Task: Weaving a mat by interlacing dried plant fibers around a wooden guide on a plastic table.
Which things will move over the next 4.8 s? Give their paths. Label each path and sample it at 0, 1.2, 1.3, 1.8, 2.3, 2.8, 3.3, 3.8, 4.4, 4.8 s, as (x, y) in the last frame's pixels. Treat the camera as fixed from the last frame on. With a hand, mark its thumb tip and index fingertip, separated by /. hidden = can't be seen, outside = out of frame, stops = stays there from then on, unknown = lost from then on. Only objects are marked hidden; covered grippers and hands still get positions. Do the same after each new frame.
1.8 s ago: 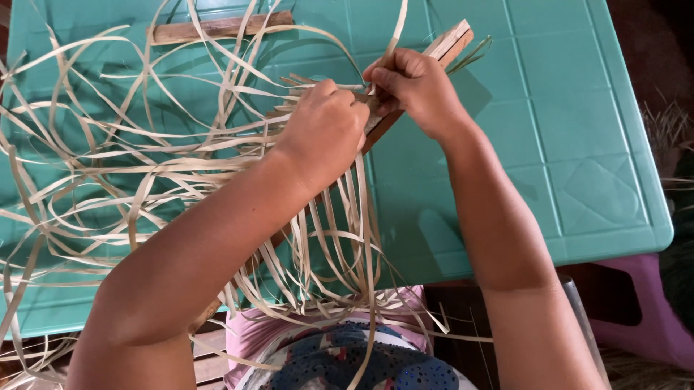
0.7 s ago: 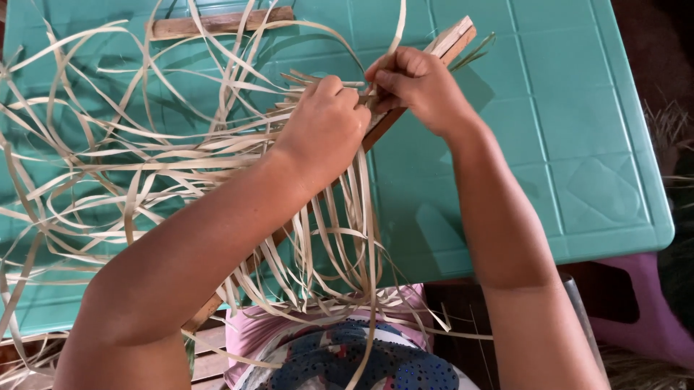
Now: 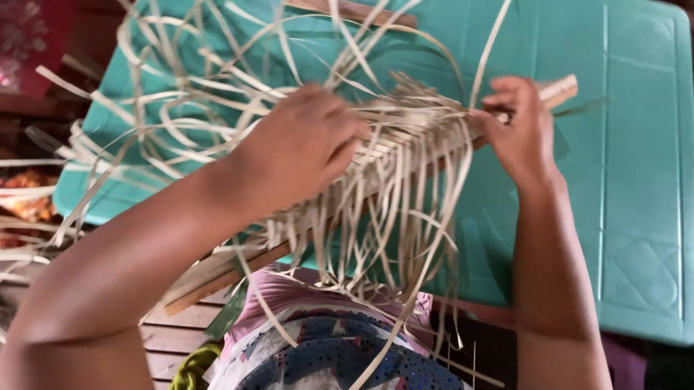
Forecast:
woven fiber mat clamped in a wooden guide: (369, 173) (338, 175) (340, 178) (364, 181) (367, 178) (363, 166) (349, 162) (343, 146) (367, 107) (342, 75)
left hand: (356, 144)/(358, 146) (265, 234)/(325, 197) (281, 216)/(349, 203) (392, 162)/(402, 143) outside/(307, 34) (163, 117)/(148, 125) (273, 277)/(274, 253) (299, 184)/(327, 142) (299, 167)/(303, 127) (300, 110)/(331, 87)
right hand: (473, 113)/(495, 86) (391, 277)/(387, 261) (356, 281)/(359, 249) (445, 298)/(411, 255) (381, 213)/(374, 183) (375, 204)/(365, 165) (366, 190)/(351, 149) (370, 179)/(347, 105) (351, 280)/(344, 251) (311, 277)/(312, 231)

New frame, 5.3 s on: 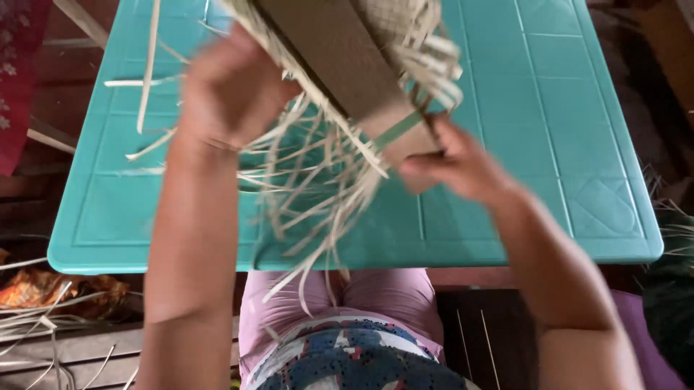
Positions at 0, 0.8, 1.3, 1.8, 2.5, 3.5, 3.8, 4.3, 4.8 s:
woven fiber mat clamped in a wooden guide: (331, 43) (220, 35) (216, 30) (280, 123) (328, 143) (349, 186) (357, 182) (348, 189) (353, 179)
left hand: (253, 52)/(285, 33) (217, 13)/outside (202, 14)/outside (288, 122)/(309, 105) (297, 211)/(363, 181) (268, 256)/(246, 235) (284, 253)/(251, 210) (290, 286)/(284, 254) (322, 287)/(347, 269)
right hand: (406, 165)/(401, 128) outside (384, 67)/(383, 69) (435, 93)/(424, 92) (455, 59)/(419, 61) (427, 109)/(425, 115) (433, 131)/(437, 122) (387, 261)/(384, 258) (388, 189)/(390, 192)

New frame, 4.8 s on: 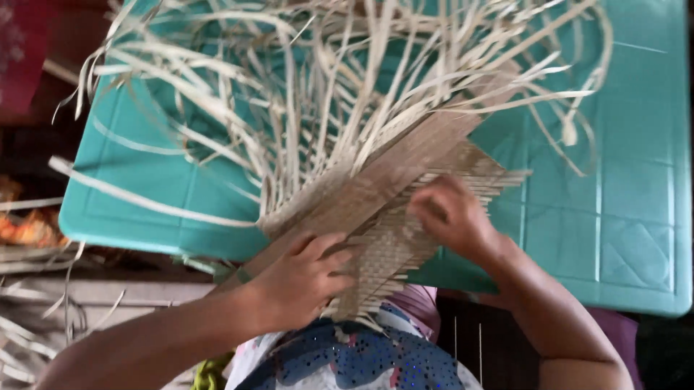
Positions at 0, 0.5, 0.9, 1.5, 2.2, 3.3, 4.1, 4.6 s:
woven fiber mat clamped in a wooden guide: (374, 190) (376, 210) (380, 203) (387, 201) (390, 202) (406, 191) (390, 200) (392, 199)
left hand: (324, 299)/(352, 285) (413, 166)/(426, 153) (400, 130)/(399, 113) (439, 93)/(444, 64) (423, 85)/(418, 94) (426, 119)/(405, 125) (421, 114)/(415, 128) (416, 116)/(410, 127)
right hand: (411, 210)/(411, 210) (407, 194)/(409, 150) (411, 204)/(411, 169) (502, 65)/(498, 76) (678, 145)/(645, 154) (447, 104)/(440, 105) (431, 104)/(434, 110) (427, 105)/(439, 121)

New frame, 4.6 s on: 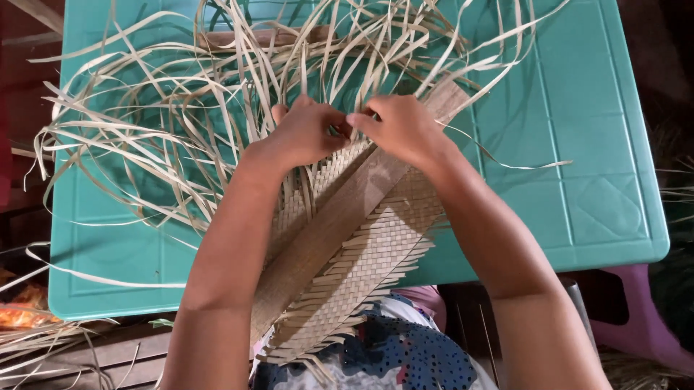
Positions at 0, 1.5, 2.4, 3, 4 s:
woven fiber mat clamped in a wooden guide: (342, 217) (335, 223) (329, 228) (339, 223) (338, 226)
left hand: (345, 134)/(343, 145) (359, 147)/(347, 148) (343, 139)/(340, 153) (355, 140)/(351, 142) (352, 159)/(360, 143)
right hand: (350, 123)/(369, 133) (331, 270)/(305, 252) (386, 148)/(379, 145) (375, 48)/(380, 64) (364, 103)/(384, 110)

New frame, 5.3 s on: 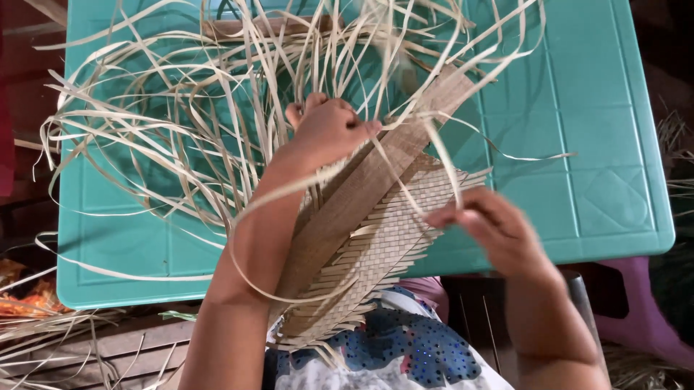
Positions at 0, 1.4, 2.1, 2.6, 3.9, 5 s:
left hand: (372, 123)/(357, 141) (367, 122)/(363, 133) (377, 132)/(364, 132) (376, 131)/(362, 137) (373, 120)/(371, 116) (381, 131)/(366, 139)
right hand: (464, 214)/(447, 215) (384, 106)/(396, 114) (528, 182)/(505, 192) (327, 226)/(288, 214) (384, 90)/(417, 97) (392, 117)/(401, 109)

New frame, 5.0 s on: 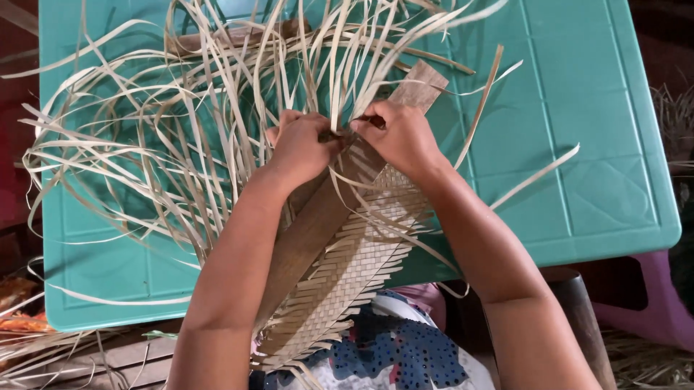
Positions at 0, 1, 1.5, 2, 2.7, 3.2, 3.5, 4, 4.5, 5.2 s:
woven fiber mat clamped in a wooden guide: (325, 222) (322, 232) (322, 230) (321, 231) (318, 242) (309, 247) (304, 249) (313, 238) (320, 223) (313, 222)
left hand: (345, 143)/(332, 151) (347, 151)/(339, 143) (346, 146)/(337, 143) (344, 145)/(341, 145) (338, 127)/(332, 148) (338, 127)/(320, 111) (293, 110)/(300, 119) (266, 178)/(249, 201) (324, 133)/(327, 133) (320, 131)/(327, 135)
right hand: (353, 128)/(364, 118) (360, 135)/(351, 131) (361, 123)/(364, 111) (348, 137)/(349, 126) (351, 151)/(353, 156) (337, 1)/(338, 42) (319, 30)/(341, 58) (350, 137)/(341, 135) (345, 142)/(345, 133) (328, 125)/(329, 115)

